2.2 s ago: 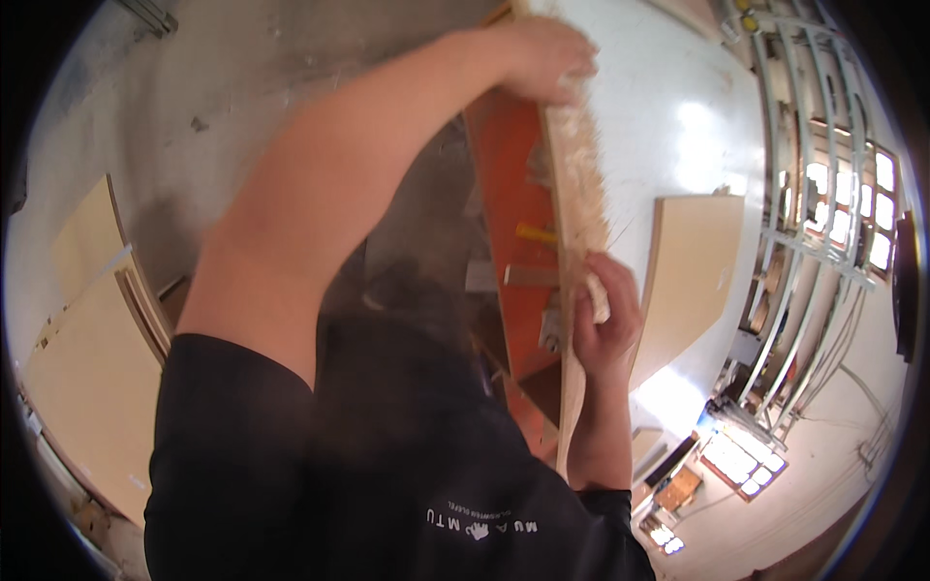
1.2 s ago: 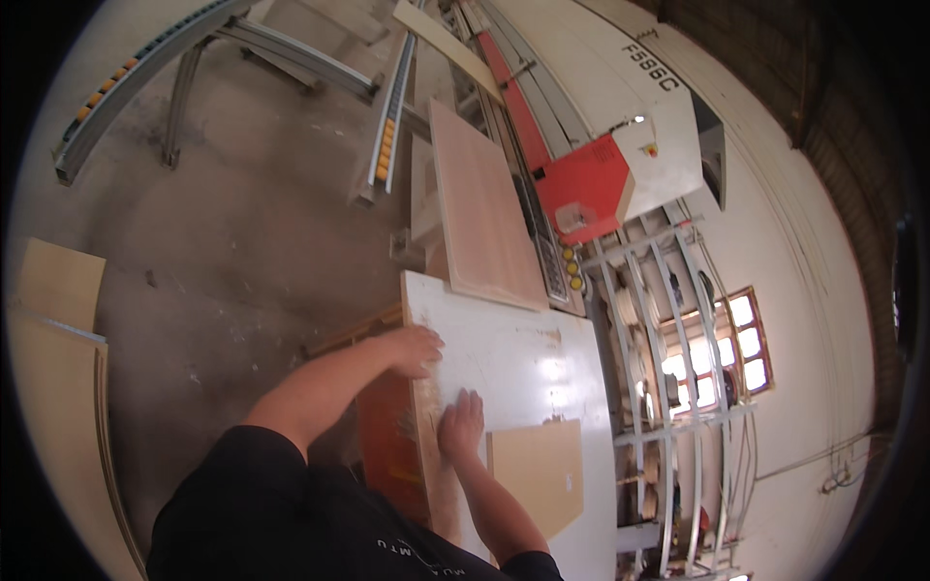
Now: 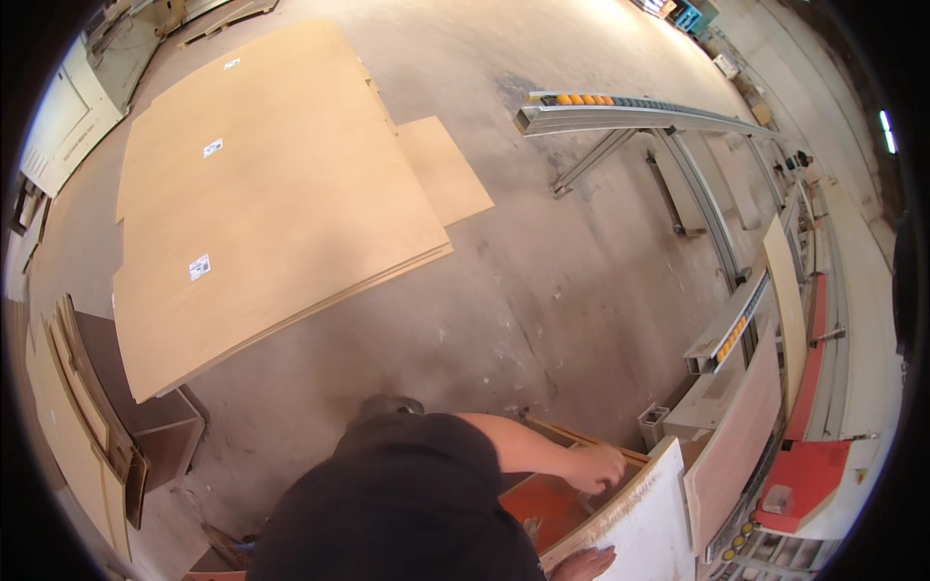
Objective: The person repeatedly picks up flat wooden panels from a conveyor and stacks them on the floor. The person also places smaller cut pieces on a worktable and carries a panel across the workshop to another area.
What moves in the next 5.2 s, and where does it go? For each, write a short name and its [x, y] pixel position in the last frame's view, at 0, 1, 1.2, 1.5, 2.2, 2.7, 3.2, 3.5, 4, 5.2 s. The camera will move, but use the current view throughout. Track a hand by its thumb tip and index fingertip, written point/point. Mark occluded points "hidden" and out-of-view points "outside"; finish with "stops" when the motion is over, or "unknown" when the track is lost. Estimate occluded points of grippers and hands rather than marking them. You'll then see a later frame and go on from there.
large tan wooden panel with white label: [786, 305] [786, 305] [786, 305] [786, 305] [741, 462] [752, 519] [735, 485] [731, 470] [392, 179] [201, 129]
left hand: [602, 488]/[609, 482] [470, 386]/[464, 382] [486, 391]/[480, 395] [540, 378]/[537, 381] [677, 403]/[666, 403] [647, 405]/[646, 387] [638, 370]/[639, 364] [596, 346]/[605, 339] [226, 232]/[255, 216] [144, 253]/[152, 253]
right hand: [592, 546]/[608, 547] [589, 548]/[608, 544] [590, 552]/[611, 550] [589, 556]/[611, 555] [584, 555]/[603, 555] outside outside outside [789, 428]/[773, 422] [419, 44]/[433, 57]

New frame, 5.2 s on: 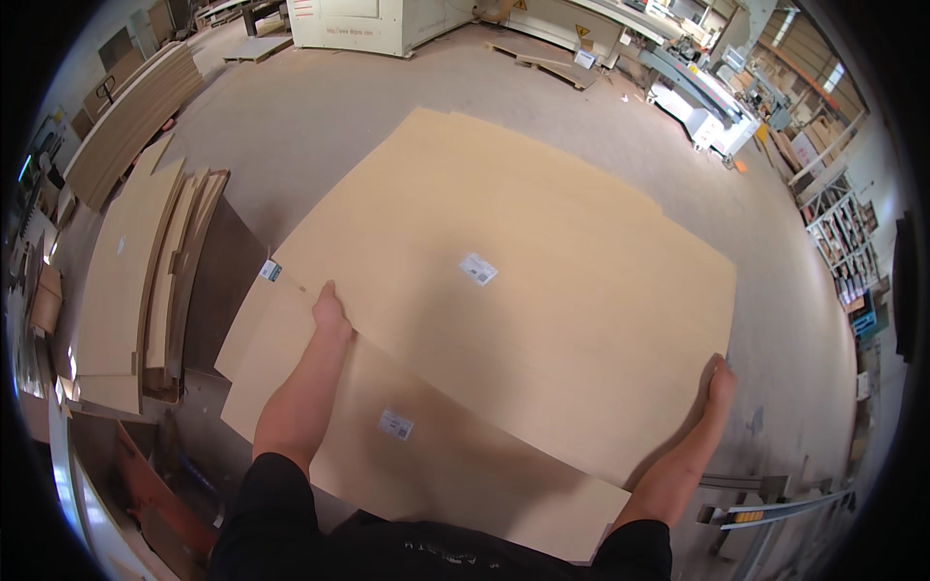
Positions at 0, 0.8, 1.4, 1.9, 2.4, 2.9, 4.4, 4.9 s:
large tan wooden panel with white label: [509, 283] [516, 240] [521, 218] [537, 217] [594, 288] stops
left hand: [331, 279]/[339, 279] [366, 249]/[380, 273] [378, 250]/[360, 230] [380, 248]/[361, 225] [388, 344]/[387, 321] [399, 365]/[397, 340] [477, 510]/[488, 496] outside
right hand: [717, 354]/[712, 366] [711, 297]/[711, 306] [676, 349]/[686, 343] [666, 348]/[681, 340] [525, 473]/[551, 452] outside unknown

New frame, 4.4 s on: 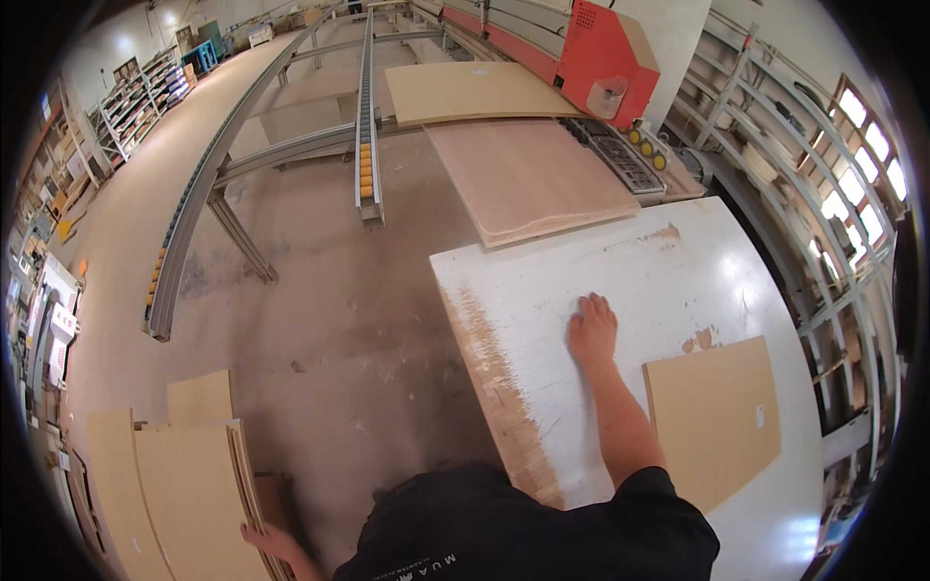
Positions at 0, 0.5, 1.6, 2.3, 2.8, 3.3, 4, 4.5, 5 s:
notched tan wooden panel with white label: [472, 92] [472, 92] [471, 108] [552, 192] [475, 240] [120, 475] hidden hidden hidden
left hand: [260, 523]/[247, 520] [315, 367]/[309, 352] [429, 225]/[437, 236] [355, 312]/[364, 328] [336, 302]/[341, 312] [197, 562]/[169, 517] outside unknown
right hand: [579, 317]/[584, 302] [580, 312]/[584, 298] [603, 322]/[604, 311] [689, 241]/[689, 261] [659, 254]/[668, 266] [337, 220]/[361, 215] [155, 504]/[166, 484] outside outside

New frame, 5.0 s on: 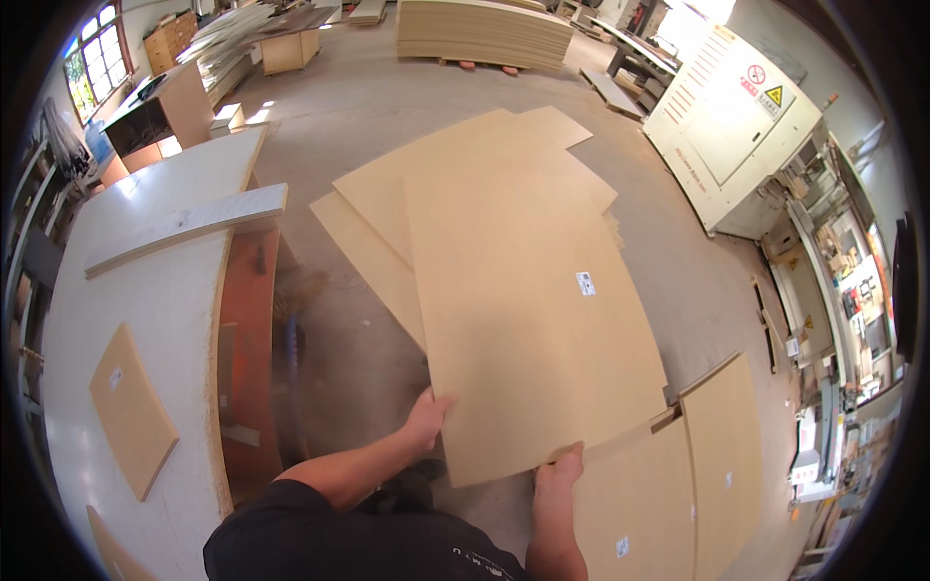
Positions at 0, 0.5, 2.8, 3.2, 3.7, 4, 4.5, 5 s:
notched tan wooden panel with white label: [526, 312] [487, 280] hidden hidden [520, 222] [520, 222] [520, 222] hidden
left hand: [453, 393]/[457, 387] [359, 362]/[350, 367] [596, 398]/[596, 381] [568, 507]/[587, 498] [547, 564]/[570, 546] [544, 566]/[569, 551] [535, 563]/[564, 550] [530, 538]/[564, 531]
right hand: [579, 442]/[567, 431] [548, 413]/[532, 405] outside outside outside outside outside unknown

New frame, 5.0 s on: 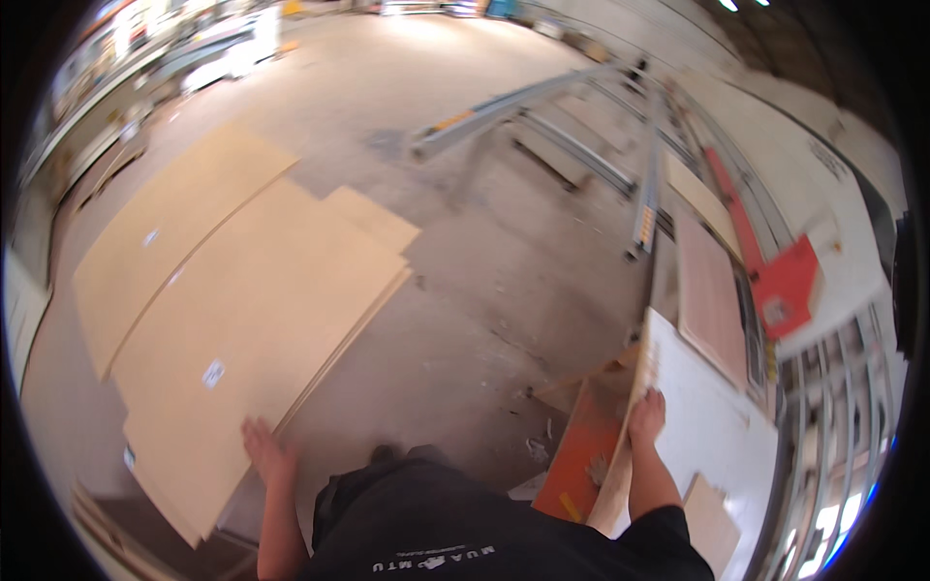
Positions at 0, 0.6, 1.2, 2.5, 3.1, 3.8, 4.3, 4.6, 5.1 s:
notched tan wooden panel with white label: [702, 200] [702, 200] [702, 200] [702, 200] [721, 324] [773, 333] [737, 316] [705, 316] [502, 312]
right hand: [644, 402]/[651, 390] [640, 403]/[647, 391] [653, 405]/[659, 393] [632, 409]/[641, 397] [621, 405]/[630, 396] [750, 435]/[743, 444] [741, 465]/[723, 477] [720, 491]/[701, 501] [695, 346]/[685, 357]

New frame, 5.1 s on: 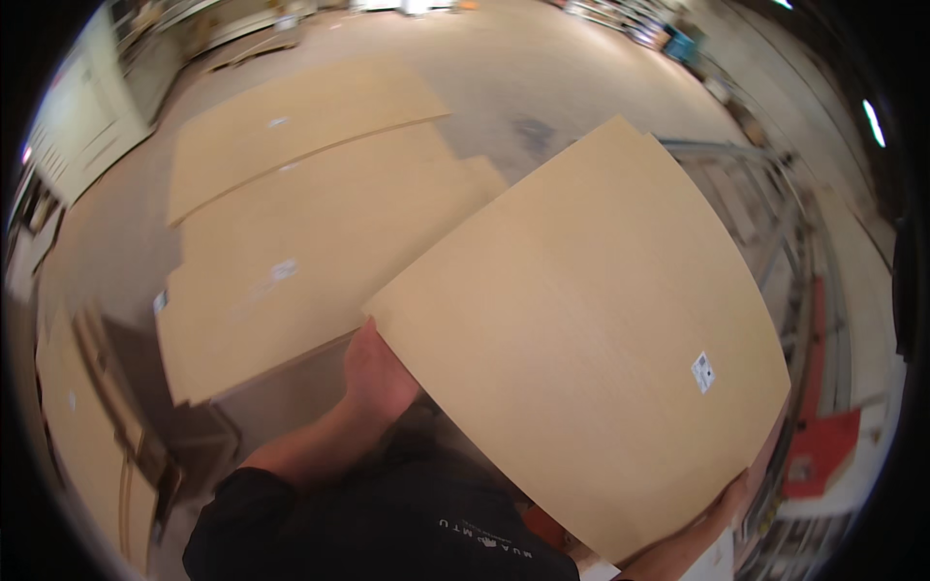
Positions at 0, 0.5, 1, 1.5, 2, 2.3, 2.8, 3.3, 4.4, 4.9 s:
notched tan wooden panel with white label: [589, 341] [320, 308] [261, 279] [176, 356] [129, 430] [119, 434] [114, 427] [80, 436] [72, 430] [69, 424]
left hand: [368, 316]/[411, 298] [202, 337]/[216, 323] [184, 350]/[194, 341] [154, 464]/[155, 453] [137, 527]/[138, 521] [136, 519]/[138, 515] [164, 477]/[171, 469] [170, 522]/[178, 518] [119, 519]/[116, 527] [127, 495]/[124, 495]
right hand: [722, 462]/[707, 467] [619, 329]/[620, 338] [559, 258]/[567, 270] [405, 196]/[418, 211] [234, 266]/[253, 271] [217, 289]/[232, 292] [190, 306]/[200, 313] [142, 408]/[150, 415] [139, 419]/[131, 400] [228, 432]/[224, 406]

